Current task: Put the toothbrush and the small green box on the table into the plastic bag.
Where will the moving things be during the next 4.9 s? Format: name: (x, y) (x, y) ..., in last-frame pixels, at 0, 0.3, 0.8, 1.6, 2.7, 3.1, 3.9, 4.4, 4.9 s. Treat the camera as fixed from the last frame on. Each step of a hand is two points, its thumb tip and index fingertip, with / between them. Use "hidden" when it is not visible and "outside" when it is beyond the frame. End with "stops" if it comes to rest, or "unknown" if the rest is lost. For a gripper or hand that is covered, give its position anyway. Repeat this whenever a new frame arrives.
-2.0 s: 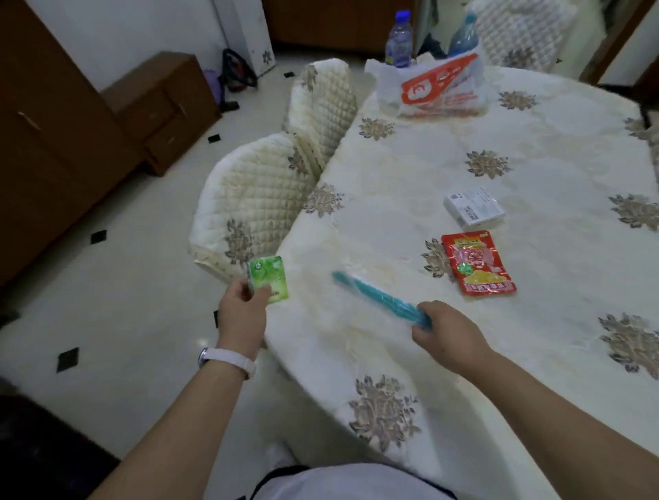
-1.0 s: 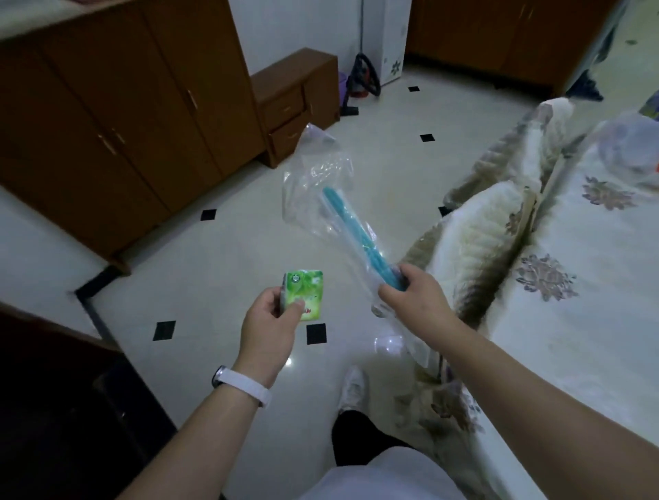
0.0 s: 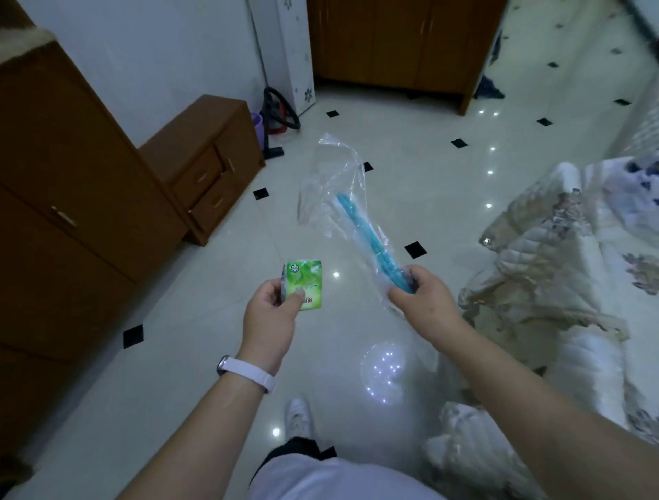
small green box: (303, 283) (286, 202) (373, 133) (526, 78) outside outside outside stops
teal toothbrush in clear wrapper: (374, 242) (341, 166) (428, 121) (599, 65) outside outside outside outside outside
white and red plastic bag: (633, 196) (633, 196) (633, 196) (633, 196) (633, 196) (633, 196) outside outside outside
left hand: (299, 292)/(297, 289) (281, 206)/(279, 203) (368, 136)/(367, 132) (521, 79)/(523, 75) outside outside outside outside outside
right hand: (392, 291)/(398, 291) (358, 214)/(361, 212) (429, 164)/(432, 164) (575, 110)/(581, 114) outside outside outside outside outside

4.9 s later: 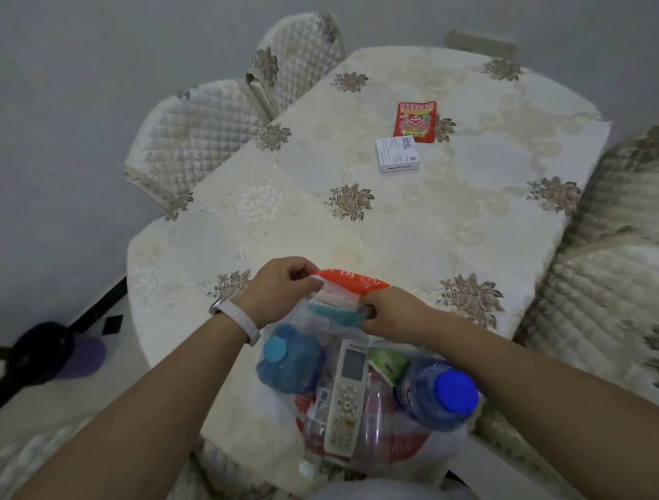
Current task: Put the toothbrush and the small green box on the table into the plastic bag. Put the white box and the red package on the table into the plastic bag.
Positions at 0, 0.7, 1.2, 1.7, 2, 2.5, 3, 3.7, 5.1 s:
teal toothbrush in clear wrapper: (340, 313) (354, 332) (354, 332) (354, 332) hidden hidden hidden hidden hidden
white and red plastic bag: (355, 376) (352, 356) stops
left hand: (320, 282)/(318, 283) (335, 288)/(336, 270) (494, 374)/(496, 327) outside outside outside outside outside outside
right hand: (364, 322)/(366, 318) (439, 327)/(437, 319) (566, 386)/(559, 353) outside outside outside outside outside outside

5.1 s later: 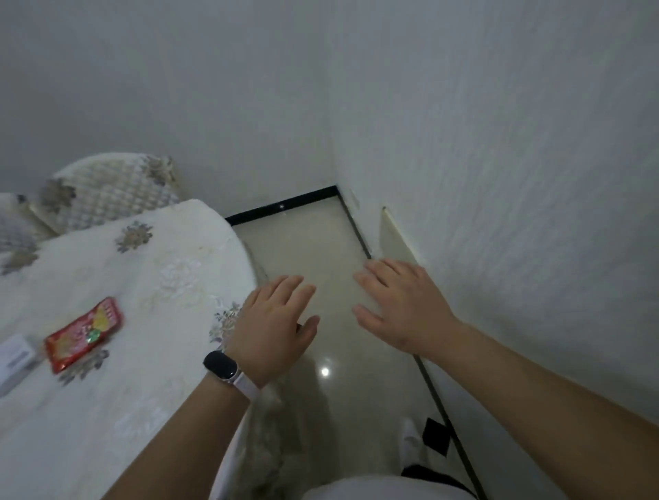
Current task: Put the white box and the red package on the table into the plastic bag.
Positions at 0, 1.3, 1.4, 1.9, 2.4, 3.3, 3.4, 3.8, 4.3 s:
white box: (13, 361) (13, 361) (13, 361) (13, 361) (7, 358) outside outside outside hidden
red food package: (83, 334) (83, 334) (83, 334) (83, 335) (91, 339) (89, 343) (86, 362) outside outside
left hand: (314, 319)/(308, 293) (86, 345)/(70, 346) (74, 343)/(60, 349) (26, 345)/outside (31, 344)/outside (2, 411)/outside (0, 444)/outside outside unknown
right hand: (358, 306)/(363, 279) (131, 279)/(133, 275) (121, 283)/(123, 282) (75, 327)/(72, 317) (81, 341)/(69, 322) (75, 339)/(55, 340) (69, 358)/(52, 358) outside unknown

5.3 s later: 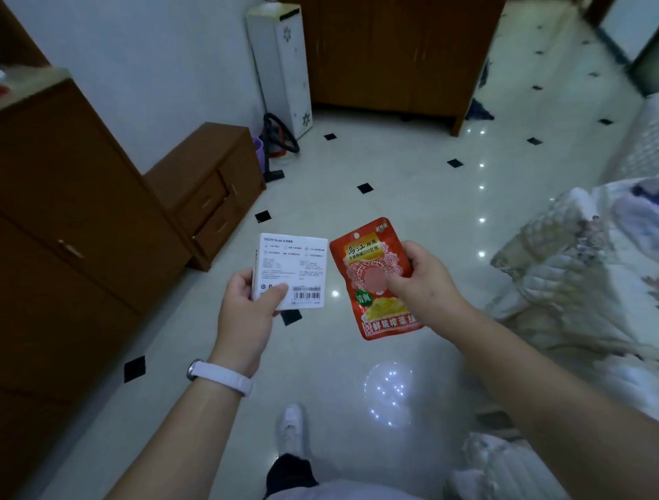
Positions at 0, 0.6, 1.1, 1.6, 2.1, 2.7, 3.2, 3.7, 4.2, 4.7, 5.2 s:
white box: (291, 271) (312, 159) (411, 116) (475, 98) (526, 76) (636, 107) outside outside outside outside outside
red food package: (377, 278) (370, 179) (447, 154) (516, 126) (555, 101) (657, 135) outside outside outside outside outside
white and red plastic bag: (638, 216) (638, 216) (638, 216) (638, 216) (638, 216) (638, 216) (638, 216) (638, 216) (638, 216) outside outside
left hand: (281, 284)/(269, 269) (300, 162)/(296, 153) (400, 116)/(399, 107) (465, 93)/(464, 88) (517, 66)/(519, 62) (632, 87)/(637, 86) outside outside outside outside outside
right hand: (379, 271)/(380, 254) (368, 168)/(375, 157) (447, 141)/(457, 134) (517, 112)/(531, 101) (557, 76)/(578, 75) outside outside outside outside (654, 177)/(652, 182) (633, 208)/(624, 206)

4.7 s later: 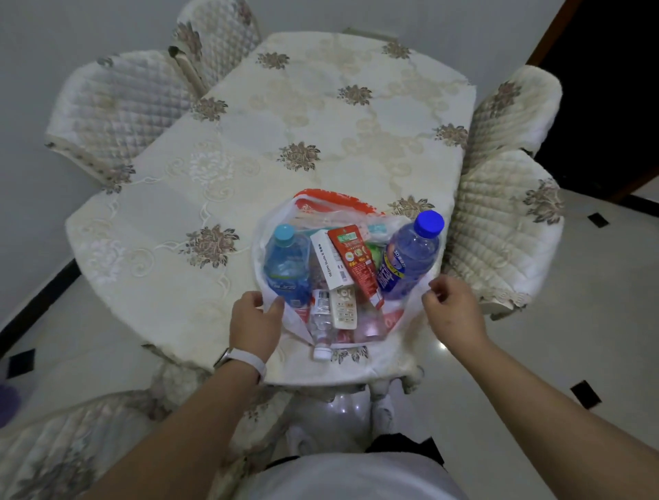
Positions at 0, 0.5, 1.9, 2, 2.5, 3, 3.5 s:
white and red plastic bag: (345, 270) (337, 278) (347, 279) (350, 280) (355, 284) (355, 284) (358, 290)
left hand: (278, 297)/(267, 300) (272, 324)/(273, 340) (269, 284)/(251, 281) (256, 279)/(253, 279) (279, 285)/(264, 271) (254, 245)/(268, 247) (283, 323)/(281, 336)
right hand: (426, 293)/(427, 290) (419, 289)/(426, 296) (447, 258)/(450, 256) (448, 254)/(450, 252) (447, 237)/(454, 254) (450, 236)/(455, 250) (457, 290)/(478, 305)

